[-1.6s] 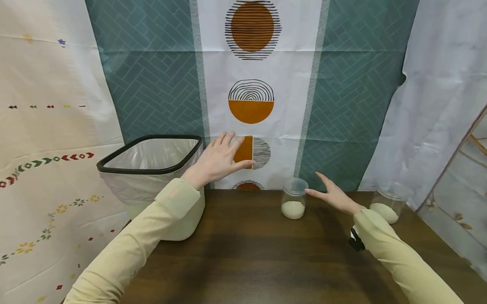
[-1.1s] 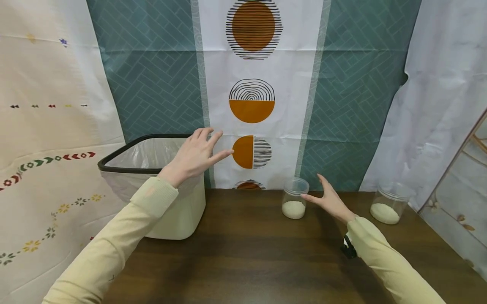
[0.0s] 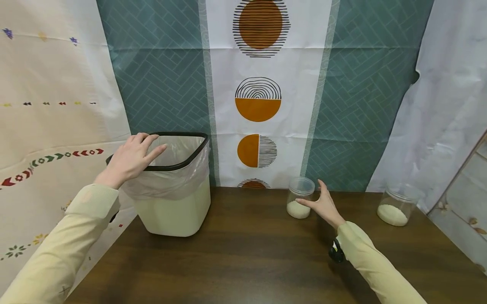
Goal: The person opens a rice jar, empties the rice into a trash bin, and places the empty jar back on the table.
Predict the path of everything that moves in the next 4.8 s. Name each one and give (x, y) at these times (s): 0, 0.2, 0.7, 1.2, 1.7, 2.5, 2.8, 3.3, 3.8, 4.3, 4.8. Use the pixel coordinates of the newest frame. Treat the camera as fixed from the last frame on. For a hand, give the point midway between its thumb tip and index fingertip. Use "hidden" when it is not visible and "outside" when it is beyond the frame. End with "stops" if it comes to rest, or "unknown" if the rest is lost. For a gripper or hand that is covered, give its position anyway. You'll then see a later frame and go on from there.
pale green trash bin with black rim and liner: (165, 184) (165, 184) (165, 184) (168, 183) (172, 183) (177, 182) (181, 182) (186, 182) (193, 181) (203, 179) (211, 179)
clear plastic rice jar: (300, 199) (300, 199) (300, 199) (299, 199) (301, 198) (302, 189) (304, 188) (307, 187) (307, 188) (309, 190) (313, 194)
clear plastic jar lid: (302, 184) (302, 184) (302, 184) (302, 184) (302, 184) (303, 173) (305, 172) (307, 171) (305, 171) (304, 173) (306, 179)
left hand: (158, 142) (149, 144) (142, 153) (143, 158) (149, 155) (160, 157) (163, 159) (170, 159) (178, 157) (190, 157) (199, 156)

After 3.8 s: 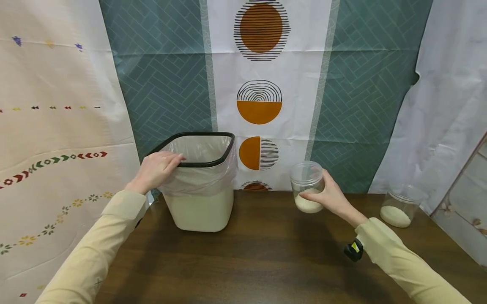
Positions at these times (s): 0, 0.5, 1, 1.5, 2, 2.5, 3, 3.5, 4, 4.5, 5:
pale green trash bin with black rim and liner: (196, 182) (205, 180) (213, 180) (219, 179) (226, 178) (238, 178) (247, 178) (257, 178) (264, 177) (270, 178) (276, 178)
clear plastic rice jar: (308, 189) (311, 191) (314, 195) (315, 197) (316, 197) (321, 199) stops
clear plastic jar lid: (307, 172) (305, 174) (307, 179) (305, 182) (306, 184) (312, 185) (316, 185) (314, 187) stops
left hand: (181, 159) (192, 158) (201, 158) (209, 158) (217, 157) (232, 158) (243, 159) (255, 160) (264, 159) (271, 159) (281, 158)
right hand: (306, 181) (306, 183) (308, 187) (308, 190) (310, 192) (314, 193) (318, 192) (319, 195) stops

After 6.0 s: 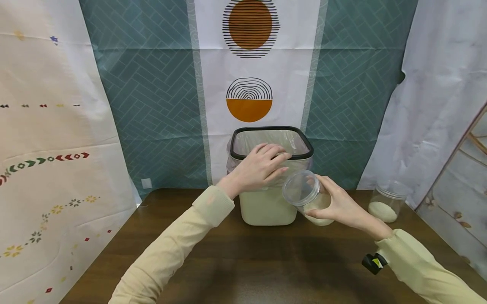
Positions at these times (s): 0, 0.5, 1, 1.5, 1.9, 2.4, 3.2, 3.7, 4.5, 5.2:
clear plastic rice jar: (311, 199) (309, 198) (307, 197) (304, 197) (302, 197) (298, 200) (296, 198) (294, 199) (293, 199) (288, 196)
clear plastic jar lid: (300, 187) (298, 185) (296, 184) (294, 183) (292, 184) (287, 186) (284, 181) (280, 182) (279, 181) (277, 176)
left hand: (286, 164) (284, 176) (282, 186) (281, 188) (282, 189) (281, 190) (279, 182) (276, 181) (276, 181) (274, 175)
right hand: (306, 194) (305, 193) (302, 192) (301, 192) (298, 194) (292, 197) (291, 193) (289, 195) (288, 194) (285, 191)

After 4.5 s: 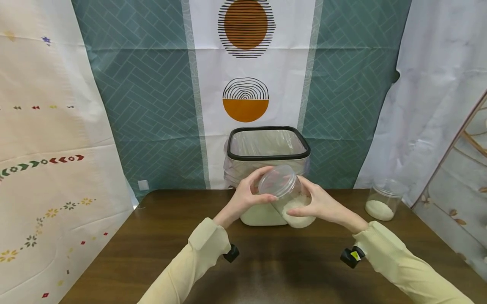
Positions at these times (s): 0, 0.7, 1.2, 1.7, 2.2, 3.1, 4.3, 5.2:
clear plastic rice jar: (290, 198) (285, 196) (282, 196) (279, 195) (277, 196) (287, 197) (285, 197) (280, 193)
left hand: (273, 181) (271, 175) (270, 174) (269, 174) (266, 177) (263, 176) (271, 176) (268, 174)
right hand: (285, 194) (282, 191) (280, 190) (277, 188) (274, 191) (283, 192) (281, 191) (277, 188)

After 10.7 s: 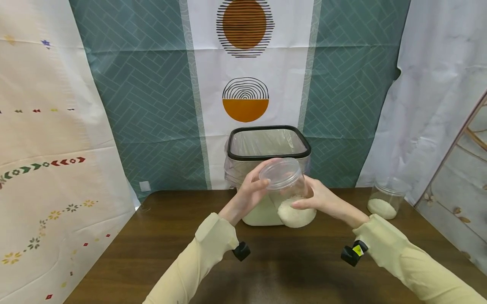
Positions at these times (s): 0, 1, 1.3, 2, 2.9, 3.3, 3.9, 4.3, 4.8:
clear plastic rice jar: (289, 195) (287, 193) (285, 191) (281, 189) (288, 193) (287, 193) (285, 193) (284, 192) (281, 191)
clear plastic jar lid: (280, 171) (277, 169) (276, 168) (272, 165) (279, 169) (278, 169) (276, 169) (274, 169) (271, 169)

